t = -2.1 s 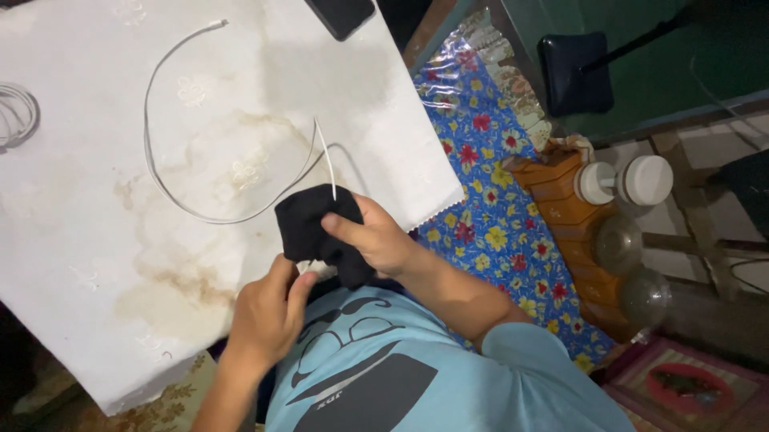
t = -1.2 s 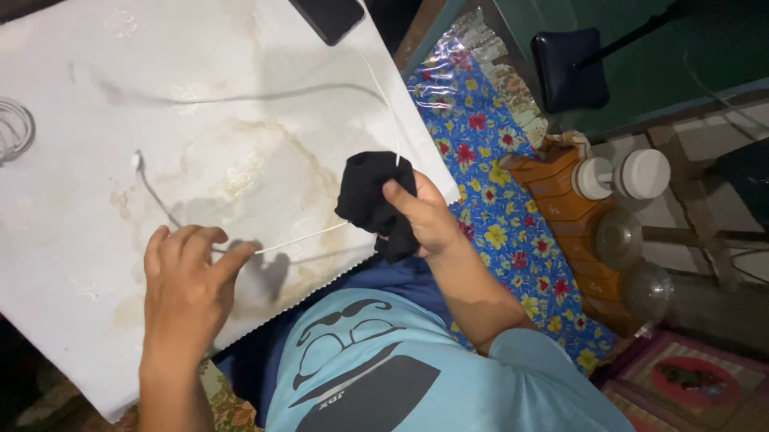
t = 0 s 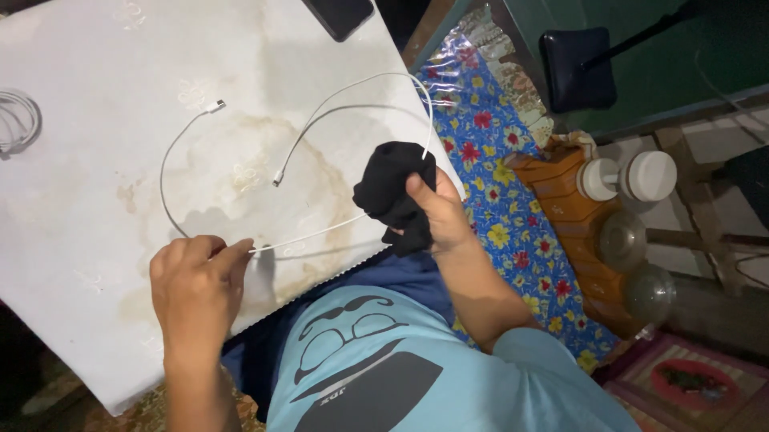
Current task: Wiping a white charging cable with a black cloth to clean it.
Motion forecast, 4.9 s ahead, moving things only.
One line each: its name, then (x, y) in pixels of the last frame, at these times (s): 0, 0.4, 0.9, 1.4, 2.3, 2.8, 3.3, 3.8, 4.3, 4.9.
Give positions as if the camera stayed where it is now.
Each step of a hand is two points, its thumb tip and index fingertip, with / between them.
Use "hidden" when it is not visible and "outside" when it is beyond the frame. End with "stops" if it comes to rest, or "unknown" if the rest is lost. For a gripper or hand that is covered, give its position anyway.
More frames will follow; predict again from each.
white charging cable: (390, 198) (344, 233) (282, 269) (213, 266) (162, 257) (105, 238) (70, 227) (59, 185) (41, 229) (46, 266)
black cloth: (395, 193) (384, 203) (369, 220) (390, 204) (424, 200) (439, 191) (379, 222) (401, 162) (321, 213) (315, 216)
left hand: (249, 257)/(250, 244) (293, 271)/(295, 257) (334, 272)/(331, 255) (311, 264)/(313, 243) (316, 267)/(324, 256) (269, 245)/(270, 230) (352, 262)/(349, 255) (320, 232)/(326, 231) (306, 236)/(306, 232) (275, 303)/(277, 271)
right hand: (417, 178)/(397, 162) (403, 190)/(386, 173) (382, 209)/(359, 194) (407, 192)/(390, 173) (448, 192)/(435, 168) (467, 186)/(452, 163) (387, 219)/(378, 200) (424, 165)/(403, 146) (311, 224)/(315, 208) (322, 229)/(316, 214)

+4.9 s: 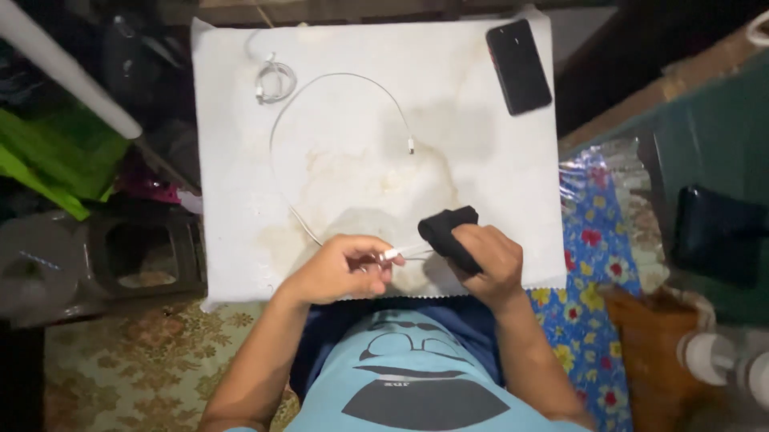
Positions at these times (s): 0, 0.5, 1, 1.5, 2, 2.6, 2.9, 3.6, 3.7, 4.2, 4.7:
white charging cable: (274, 174) (270, 187) (294, 205) (328, 215) (330, 204) (329, 207) (325, 213) (329, 188) (327, 191) (318, 186) (305, 184)
black cloth: (449, 235) (456, 242) (446, 242) (456, 221) (453, 208) (456, 214) (452, 221) (470, 209) (463, 214) (423, 247) (426, 245)
left hand: (388, 283)/(398, 262) (353, 214)/(366, 231) (422, 267)/(416, 258) outside unknown
right hand: (446, 249)/(454, 234) (462, 243)/(454, 226) (454, 233)/(443, 218) (456, 214)/(454, 198) (453, 205)/(451, 187) (455, 209)/(455, 192) (452, 215)/(449, 200) (511, 207)/(472, 192) (496, 215)/(461, 203) (423, 259)/(415, 240) (434, 252)/(424, 236)

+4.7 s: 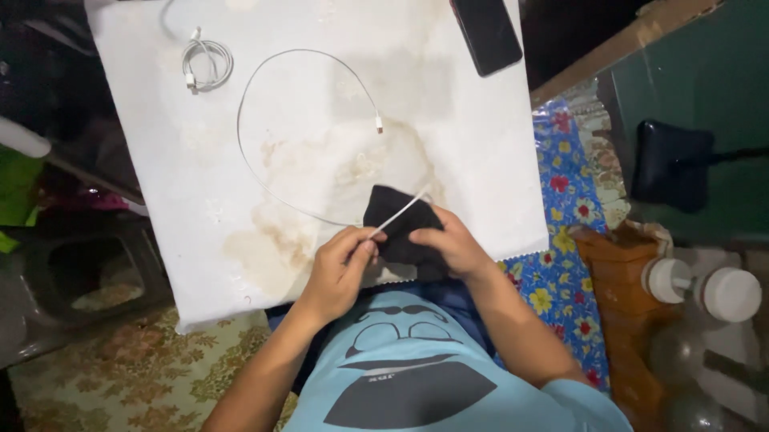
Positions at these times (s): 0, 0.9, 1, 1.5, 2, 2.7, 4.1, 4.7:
white charging cable: (261, 184) (270, 181) (271, 186) (273, 196) (275, 196) (279, 189) (371, 182) (388, 190)
black cloth: (404, 229) (392, 242) (393, 241) (407, 243) (406, 247) (425, 244) (443, 242) (451, 236)
left hand: (371, 245)/(381, 237) (368, 239)/(371, 229) (374, 254)/(388, 236) (384, 248)/(381, 239) (393, 261)/(385, 261) (405, 272)/(390, 273) (414, 273)/(418, 264) (381, 276)/(399, 258)
right hand: (413, 237)/(400, 219) (406, 257)/(388, 215) (404, 248)/(389, 214) (406, 233)/(394, 217) (406, 244)/(398, 222) (425, 240)/(415, 223) (453, 236)/(440, 216) (463, 230)/(446, 213)

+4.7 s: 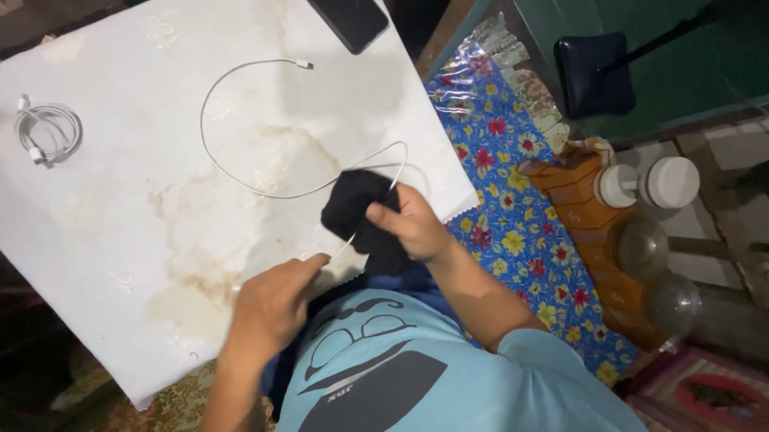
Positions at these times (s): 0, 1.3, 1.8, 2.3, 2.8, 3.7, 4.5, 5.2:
white charging cable: (282, 197) (375, 154) (383, 145) (377, 199) (313, 255) (221, 276) (146, 262) (107, 233)
black cloth: (364, 218) (367, 206) (342, 242) (370, 206) (338, 242) (350, 221) (361, 210) (377, 192)
left hand: (310, 282)/(321, 259) (239, 246)/(243, 235) (307, 262)/(302, 243) (250, 257)/(246, 254) (301, 272)/(299, 263) (303, 269)/(309, 255) (293, 259)/(290, 238) (301, 270)/(303, 265)
right hand: (371, 209)/(353, 196) (372, 191)/(357, 181) (334, 234)/(324, 218) (367, 201)/(355, 188) (334, 236)/(322, 221) (352, 211)/(339, 200) (365, 197)/(354, 184) (401, 172)/(375, 160)

